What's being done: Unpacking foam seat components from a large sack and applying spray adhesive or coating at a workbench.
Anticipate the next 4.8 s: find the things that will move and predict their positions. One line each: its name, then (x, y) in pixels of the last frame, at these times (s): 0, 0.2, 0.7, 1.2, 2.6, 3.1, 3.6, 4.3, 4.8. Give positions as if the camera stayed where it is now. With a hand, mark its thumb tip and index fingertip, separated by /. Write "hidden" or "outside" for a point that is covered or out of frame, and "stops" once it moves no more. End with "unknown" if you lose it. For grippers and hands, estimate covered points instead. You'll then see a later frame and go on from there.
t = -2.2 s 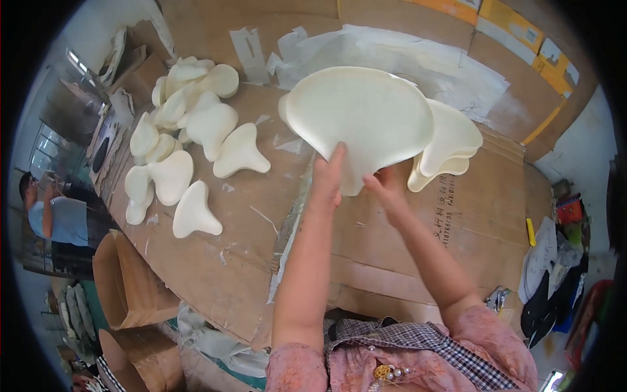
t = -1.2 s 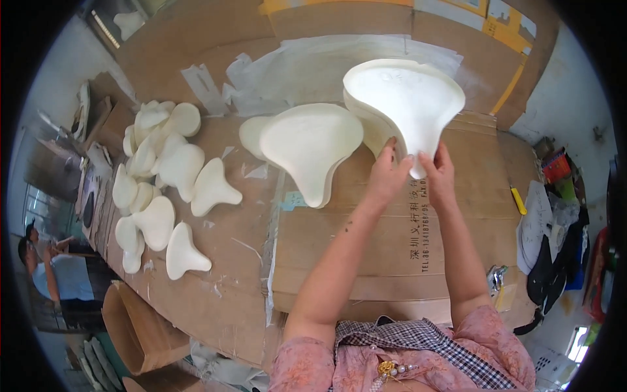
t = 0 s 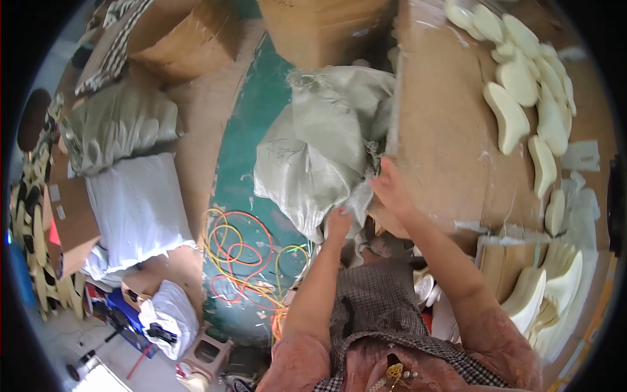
large grey-green woven sack: (323, 147) (312, 140) (280, 156) (302, 156) (310, 145) (308, 155) stops
loose stack of cream foam saddle pads: hidden hidden hidden hidden (336, 183) (354, 167) (347, 158) (369, 184) (361, 180)
left hand: (350, 213)/(344, 207) (370, 190)/(369, 185) (229, 202)/(225, 205) (320, 181)/(320, 179) (336, 203)/(332, 203) (343, 181)/(335, 179) (289, 170)/(284, 172) (358, 155)/(351, 151) (326, 150)/(335, 152)
right hand: (374, 184)/(385, 164) (339, 153)/(348, 142) (309, 129)/(302, 129) (350, 177)/(350, 179) (311, 141)/(313, 132) (315, 125)/(315, 118) (310, 116)/(308, 118) (368, 162)/(366, 162) (350, 165)/(341, 163)

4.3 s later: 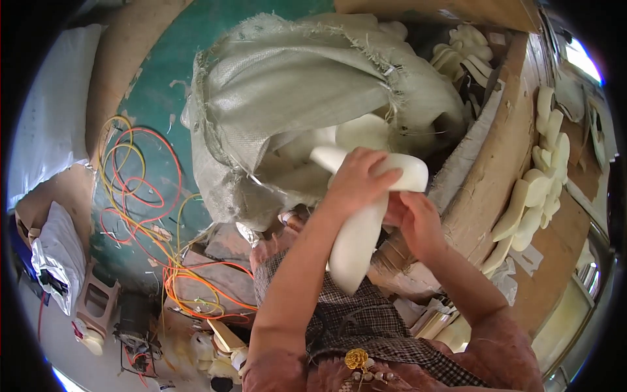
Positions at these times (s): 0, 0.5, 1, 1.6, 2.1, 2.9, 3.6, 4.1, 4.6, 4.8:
loose stack of cream foam saddle pads: (367, 201) (353, 182) (382, 145) (363, 174) (364, 174) (464, 239) (455, 374) (438, 368) (447, 365) (439, 368)
left hand: (393, 174)/(378, 151) (326, 113)/(331, 117) (336, 151)/(336, 143) (341, 189)/(333, 162) (340, 186)/(337, 177) (311, 265)/(322, 203) (468, 381)/(477, 365) (453, 377)/(451, 361) (451, 374)/(457, 361) (445, 374)/(453, 360)
right hand: (401, 193)/(391, 182) (358, 162)/(347, 152) (421, 124)/(426, 122) (400, 166)/(399, 160) (372, 135)/(358, 115) (560, 275)/(587, 258) (476, 389)/(482, 382) (457, 378)/(457, 375) (463, 379)/(466, 380) (437, 389)/(435, 389)

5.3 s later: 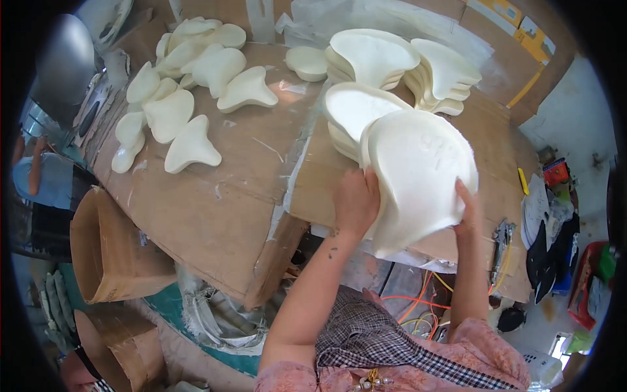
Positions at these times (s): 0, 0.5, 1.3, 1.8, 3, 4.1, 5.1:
loose stack of cream foam saddle pads: (407, 167) (365, 120) (358, 116) stops
left hand: (372, 169)/(368, 186) (339, 116)/(337, 121) (277, 201)/(289, 200) (251, 318)/(250, 315) (268, 340)/(267, 342) (264, 339)/(264, 338) (280, 348)/(280, 341)
right hand: (461, 180)/(458, 169) (405, 83)/(413, 79) (434, 94)/(428, 80) (235, 311)/(236, 309) unknown

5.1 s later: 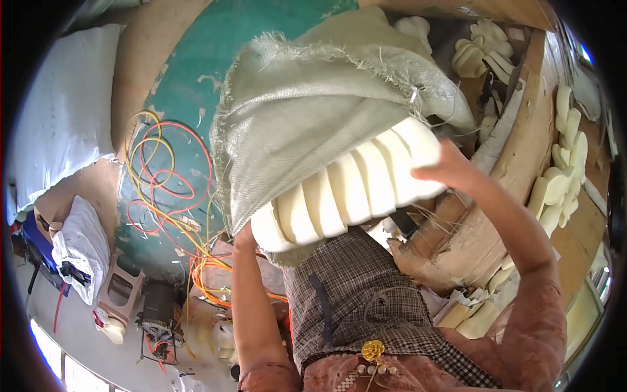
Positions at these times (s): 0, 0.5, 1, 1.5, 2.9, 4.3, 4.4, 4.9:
tall nested stack of cream foam saddle pads: (348, 186) (340, 241) (483, 376) outside outside stops
metal spray gun: hidden hidden hidden hidden (350, 374) outside stops
left hand: (259, 201)/(263, 188) (203, 261)/(234, 235) unknown
right hand: (417, 175)/(412, 152) (455, 308)/(457, 252) (468, 391)/(482, 365) outside (340, 373)/(351, 375) (377, 383)/(378, 379) outside outside

